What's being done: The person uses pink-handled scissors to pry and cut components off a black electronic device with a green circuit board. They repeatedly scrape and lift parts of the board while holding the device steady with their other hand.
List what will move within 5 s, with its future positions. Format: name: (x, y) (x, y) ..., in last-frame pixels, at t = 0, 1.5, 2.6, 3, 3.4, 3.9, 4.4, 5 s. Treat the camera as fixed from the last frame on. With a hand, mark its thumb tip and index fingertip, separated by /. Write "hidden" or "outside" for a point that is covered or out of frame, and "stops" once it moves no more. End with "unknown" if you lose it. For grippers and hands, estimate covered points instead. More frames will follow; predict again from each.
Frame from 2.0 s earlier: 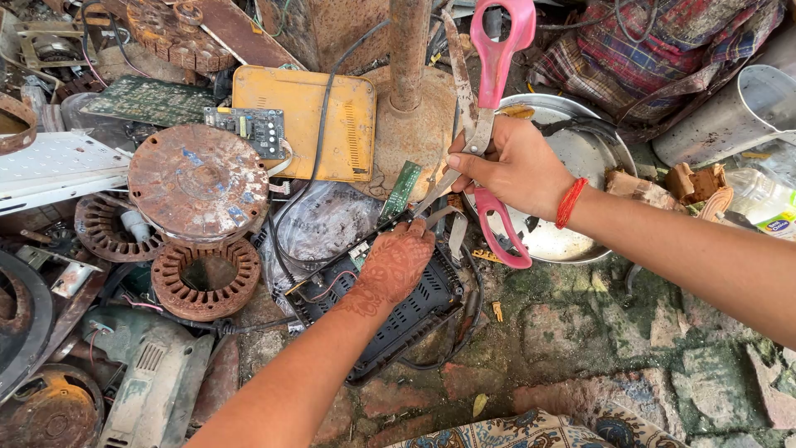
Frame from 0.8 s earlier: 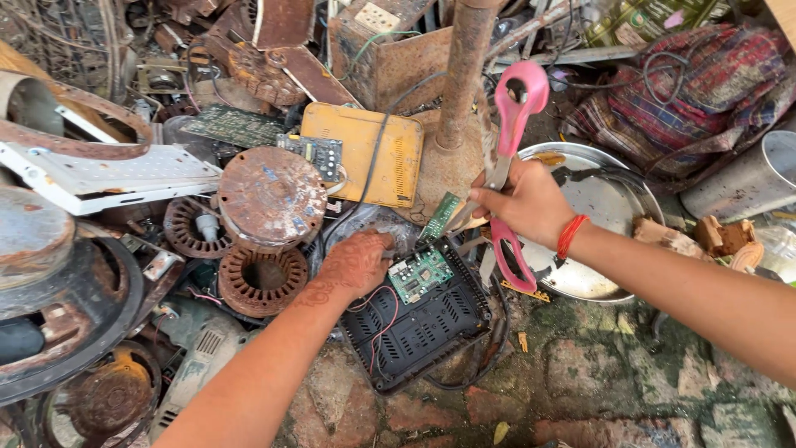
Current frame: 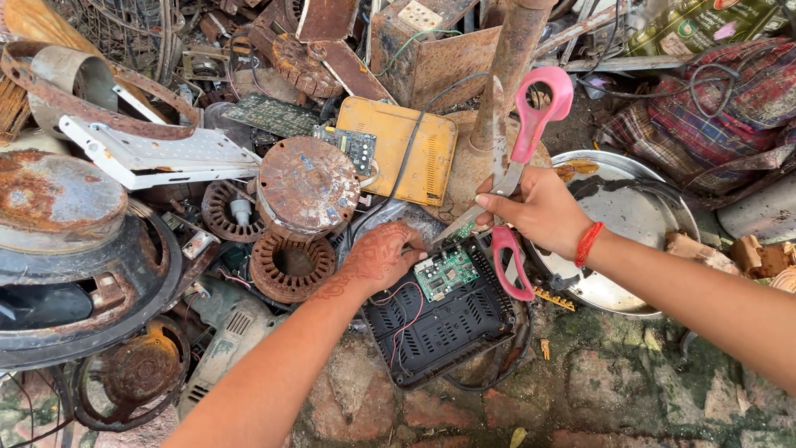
pink-handled scissors: (507, 184) (523, 218) (522, 214) (522, 209) (525, 214) (532, 210) (538, 208) (555, 188)
left hand: (422, 257)/(419, 252) (447, 300)/(448, 237) (449, 304)/(447, 241) (446, 302)/(448, 243) (450, 300)/(450, 243) (444, 257)/(446, 242) (442, 263)/(433, 257) (439, 266)/(437, 257)
right hand: (482, 201)/(480, 197) (509, 253)/(514, 252) (504, 255)/(511, 251) (500, 255)/(507, 252) (502, 256)/(508, 251) (501, 258)/(519, 251) (501, 260)/(513, 257) (510, 238)/(517, 240)

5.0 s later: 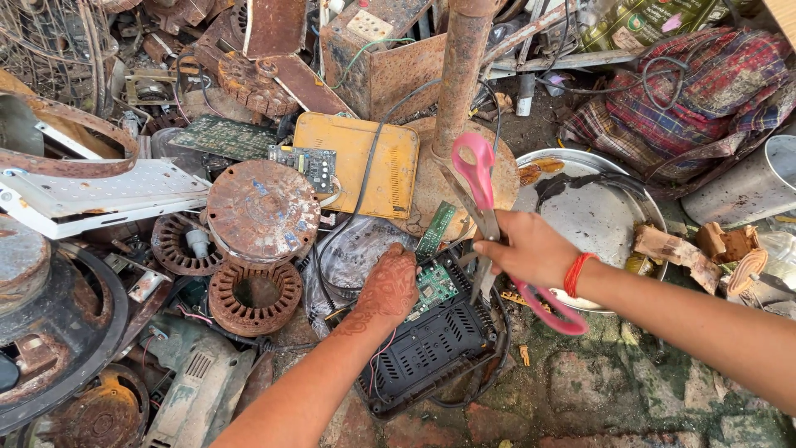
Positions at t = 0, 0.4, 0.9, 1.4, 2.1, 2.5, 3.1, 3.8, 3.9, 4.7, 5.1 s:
pink-handled scissors: (490, 227) (489, 227) (473, 240) stops
black electronic device with green circuit board: (423, 331) (420, 332) (432, 328) (439, 336) (445, 338) (444, 336) (451, 330) (462, 295) (460, 294) (422, 276) (417, 281)
left hand: (413, 279)/(411, 269) (412, 270)/(407, 262) (415, 263)/(410, 253) (413, 275)/(414, 266) (427, 263)/(419, 259) (427, 264)/(421, 254) (432, 268)/(425, 253) (384, 282)/(388, 263) (386, 271)/(390, 250) (396, 212)/(428, 133) (446, 257)/(419, 246)
right hand: (481, 248)/(488, 248) (485, 237)/(494, 225) (446, 252)/(453, 246) (452, 252)/(457, 245) (443, 256)/(444, 242) (441, 258)/(443, 242) (446, 260)/(443, 240) (492, 218)/(488, 209) (501, 218)/(495, 206) (449, 307)/(476, 272) (442, 321)/(478, 299)

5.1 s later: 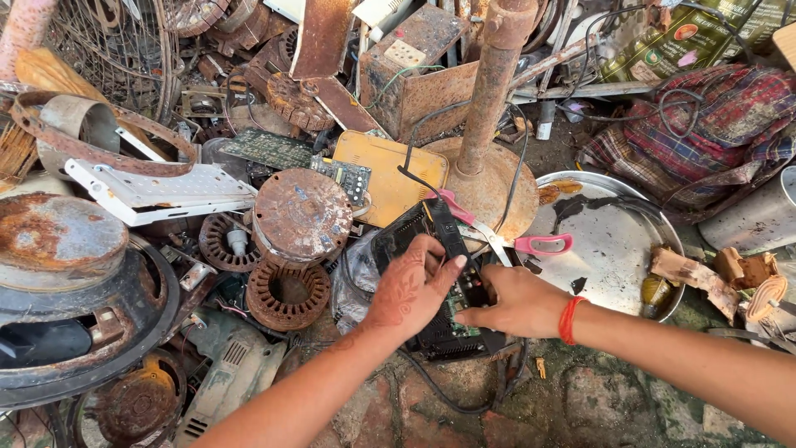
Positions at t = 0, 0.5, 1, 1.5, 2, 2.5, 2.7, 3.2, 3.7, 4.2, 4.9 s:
pink-handled scissors: (491, 236) (491, 236) (500, 233) (489, 236) (532, 196) hidden hidden hidden hidden (336, 227) (352, 186)
black electronic device with green circuit board: (438, 284) (427, 283) (423, 284) (415, 282) (405, 280) (408, 285) (409, 284) (410, 283) (408, 282) (412, 282) (413, 278)
left hand: (465, 261)/(440, 251) (450, 298)/(418, 270) (438, 304)/(400, 275) (432, 293)/(406, 263) (455, 310)/(414, 260) (458, 310)/(431, 259) (458, 310)/(429, 258) (458, 309)/(430, 259) (454, 308)/(419, 253) (461, 308)/(423, 256) (462, 304)/(427, 252)
right hand: (460, 321)/(494, 304) (503, 230)/(505, 232) (485, 243)/(497, 220) (471, 245)/(481, 226) (509, 174)/(512, 184) (476, 217)/(470, 205) (475, 217)/(473, 204) (476, 218)/(477, 207) (474, 220)/(471, 196) (438, 241)/(446, 238) (434, 235)/(436, 236)

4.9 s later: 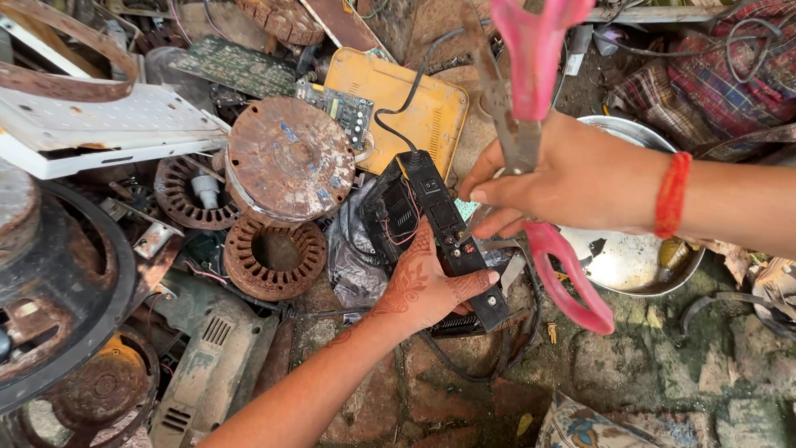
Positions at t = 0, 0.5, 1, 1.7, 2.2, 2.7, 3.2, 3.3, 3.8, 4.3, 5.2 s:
pink-handled scissors: (522, 149) (532, 190) (565, 250) (551, 173) (549, 168) (610, 240) (624, 148) (607, 161) (583, 170) (584, 171) (576, 170)
left hand: (494, 276)/(447, 211) (497, 281)/(461, 213) (496, 281)/(464, 217) (502, 278)/(459, 209) (498, 274)/(457, 218) (500, 278)/(466, 214) (500, 276)/(448, 210) (500, 278)/(461, 213) (496, 275)/(420, 209) (497, 276)/(424, 208) (495, 274)/(438, 215)
right hand: (477, 197)/(473, 197) (510, 245)/(481, 242) (551, 258)/(516, 261) (512, 225)/(496, 225) (509, 214)/(496, 214) (575, 247)/(542, 238) (558, 194)/(535, 194) (552, 199)/(532, 200) (530, 195)/(519, 197) (532, 196)/(522, 197) (524, 195)/(515, 197)

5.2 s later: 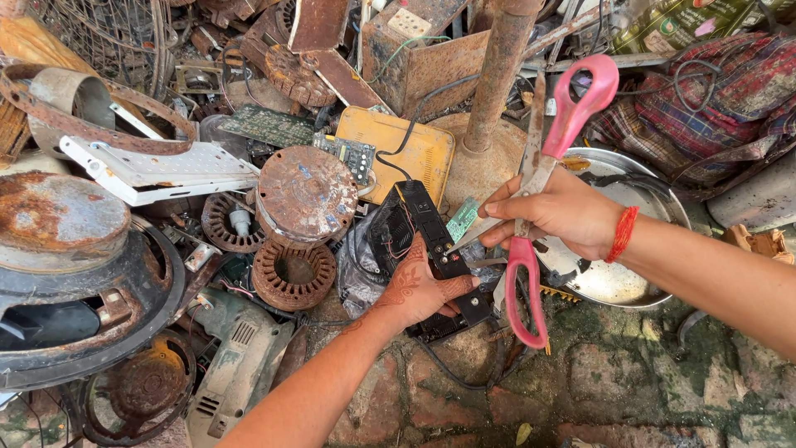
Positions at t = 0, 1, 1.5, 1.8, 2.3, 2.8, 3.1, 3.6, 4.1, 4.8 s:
pink-handled scissors: (532, 187) (538, 225) (535, 192) (546, 171) (545, 187) (542, 186) (542, 185) (521, 188) (540, 246) (550, 256)
left hand: (476, 279)/(430, 233) (472, 278)/(437, 235) (472, 280)/(445, 237) (474, 277)/(444, 228) (472, 279)/(444, 227) (474, 281)/(444, 233) (474, 281)/(441, 232) (474, 280)/(446, 232) (481, 279)/(454, 235) (449, 204)/(425, 239)
right hand: (491, 209)/(486, 212) (505, 244)/(478, 258) (491, 236)/(469, 236) (505, 210)/(489, 210) (505, 212)/(495, 212) (498, 210)/(489, 213) (499, 212)/(490, 214) (480, 218)/(474, 218) (530, 260)/(498, 259) (531, 266)/(494, 267)

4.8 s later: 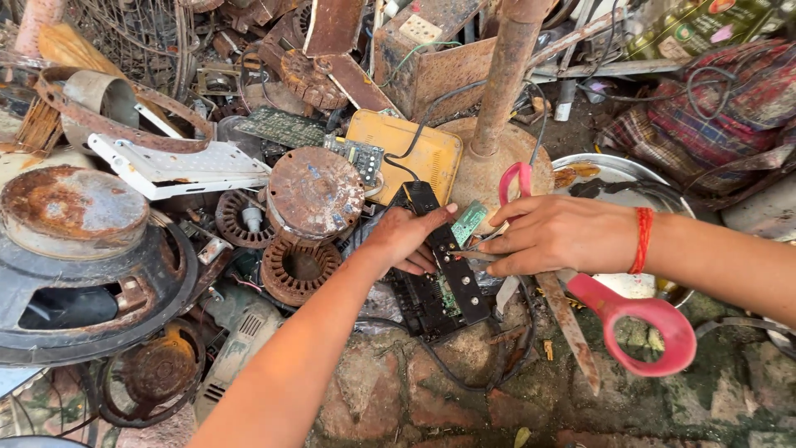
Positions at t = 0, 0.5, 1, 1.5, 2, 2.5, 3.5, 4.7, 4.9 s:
pink-handled scissors: (547, 259) (560, 217) (542, 181) (539, 191) (543, 190) (544, 191) (552, 214) (554, 199) (554, 196)
left hand: (453, 206)/(431, 240) (462, 225)/(445, 249) (462, 224)/(446, 250) (462, 223)/(446, 250) (462, 223)/(448, 250) (463, 223)/(453, 251) (465, 224)/(440, 242) (466, 222)/(447, 250) (467, 222)/(453, 250)
right hand: (529, 268)/(492, 267) (503, 243)/(477, 243) (506, 204)/(499, 205) (507, 205)/(500, 207) (510, 204)/(502, 206) (504, 208)/(499, 210) (514, 239)/(498, 235) (518, 212)/(513, 211) (513, 213)/(505, 210)

